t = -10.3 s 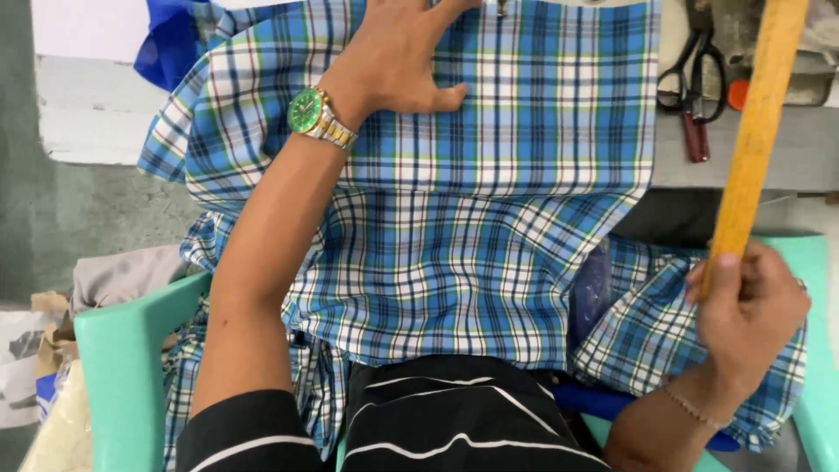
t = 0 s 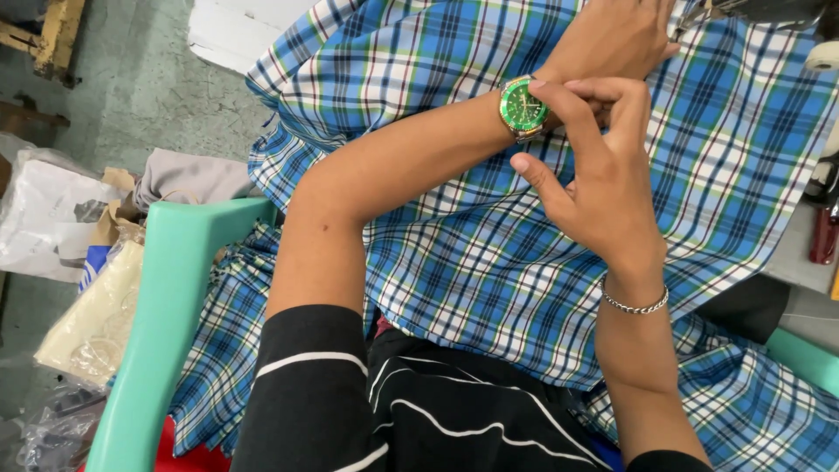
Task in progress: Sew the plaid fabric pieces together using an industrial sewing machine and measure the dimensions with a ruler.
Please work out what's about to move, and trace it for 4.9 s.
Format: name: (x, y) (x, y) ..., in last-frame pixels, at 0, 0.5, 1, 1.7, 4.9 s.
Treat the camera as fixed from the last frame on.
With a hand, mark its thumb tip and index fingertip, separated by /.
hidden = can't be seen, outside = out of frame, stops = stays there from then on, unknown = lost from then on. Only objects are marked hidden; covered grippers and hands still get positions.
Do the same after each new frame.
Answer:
blue plaid garment with solid blue lining: hidden hidden (520, 198) (519, 199) (533, 155)
right hand: (512, 149)/(536, 84) (519, 153)/(553, 77) (516, 156)/(556, 82) (513, 156)/(552, 92) unknown

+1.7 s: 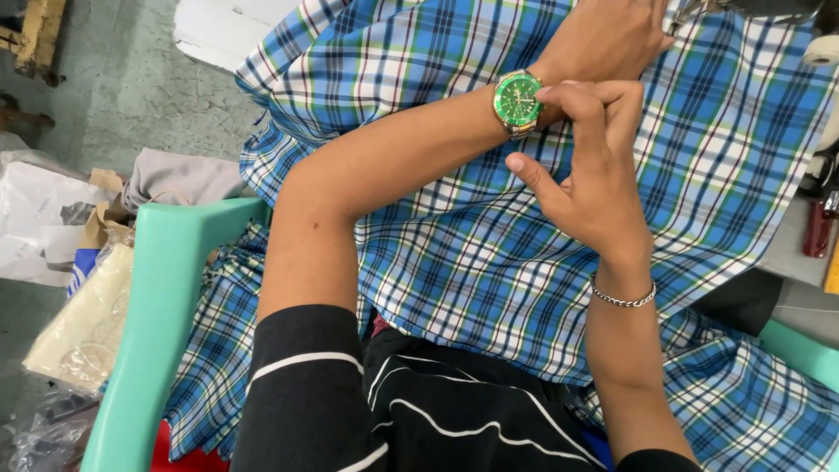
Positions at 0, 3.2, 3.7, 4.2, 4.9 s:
blue plaid garment with solid blue lining: (514, 197) (527, 152) (535, 135) (513, 153) (532, 159)
red thread snips: (819, 224) (819, 224) (819, 224) outside outside
left hand: (679, 37)/(626, 5) (614, 43)/(582, 53) (597, 111)/(556, 110) (522, 118)/(498, 131) (660, 92)/(594, 104)

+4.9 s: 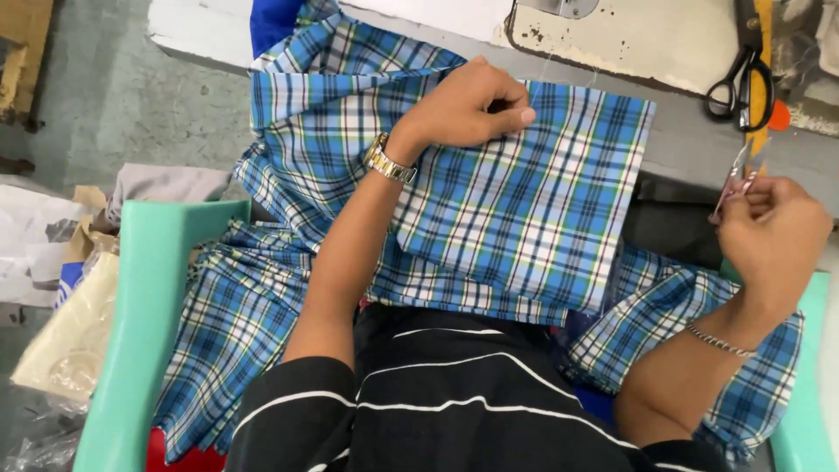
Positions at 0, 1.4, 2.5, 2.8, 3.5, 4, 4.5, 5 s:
blue plaid garment with solid blue lining: (446, 184) (443, 180) (401, 191) (400, 193) (407, 190) stops
red thread snips: (735, 184) (637, 208) (478, 170) (475, 169) (534, 155) (508, 153) (496, 108) (502, 110)
left hand: (538, 117)/(489, 131) (484, 72)/(526, 65) (443, 103)/(426, 139) (443, 103)/(427, 139) (498, 95)/(493, 84) (481, 41)/(473, 58) (479, 42)/(470, 60) (471, 34)/(464, 53)
right hand: (738, 193)/(738, 192) (574, 212)/(607, 227) (492, 179)/(483, 208) (485, 172)/(480, 205) (545, 165)/(531, 198) (501, 154)/(508, 174) (485, 101)/(504, 132) (487, 103)/(505, 130)

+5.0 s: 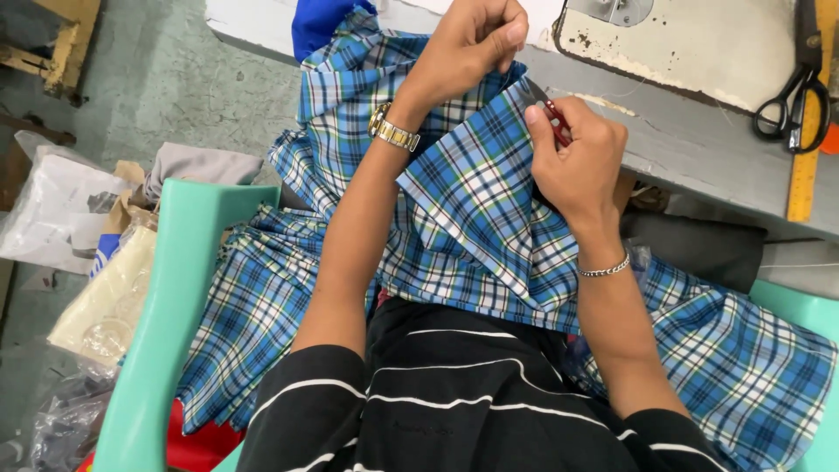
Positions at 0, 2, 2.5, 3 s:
blue plaid garment with solid blue lining: (439, 186) (417, 184) (463, 173) (493, 290)
red thread snips: (549, 113) (757, 121) stops
right hand: (531, 105)/(546, 134) (680, 180)/(685, 170) (631, 223)/(618, 237) (714, 185)/(726, 159)

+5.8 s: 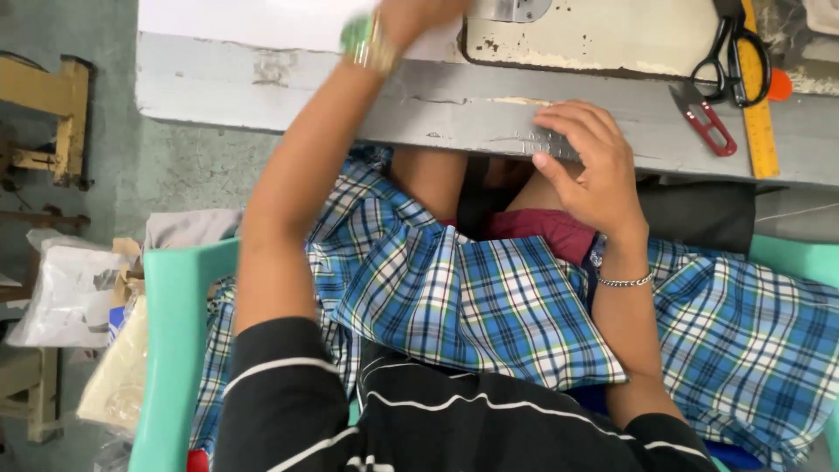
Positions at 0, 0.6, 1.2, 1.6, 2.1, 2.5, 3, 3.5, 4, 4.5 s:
blue plaid garment with solid blue lining: (452, 288) (452, 288) (452, 288) (452, 288) (452, 288) (423, 227) (491, 226) (481, 246) (478, 246) (525, 230)
left hand: outside/(467, 7) (241, 92)/(239, 85) outside outside (45, 17)/(4, 3) (392, 180)/(396, 144) (468, 235)/(442, 232) (438, 267)/(413, 269) (371, 234)/(358, 215) (436, 208)/(422, 217)
right hand: (531, 154)/(533, 123) (491, 258)/(471, 228) (504, 344)/(472, 295) (500, 334)/(479, 293) (499, 322)/(489, 309) (615, 284)/(597, 281) (680, 322)/(700, 275) (599, 261)/(582, 204) (625, 230)/(651, 235) unknown

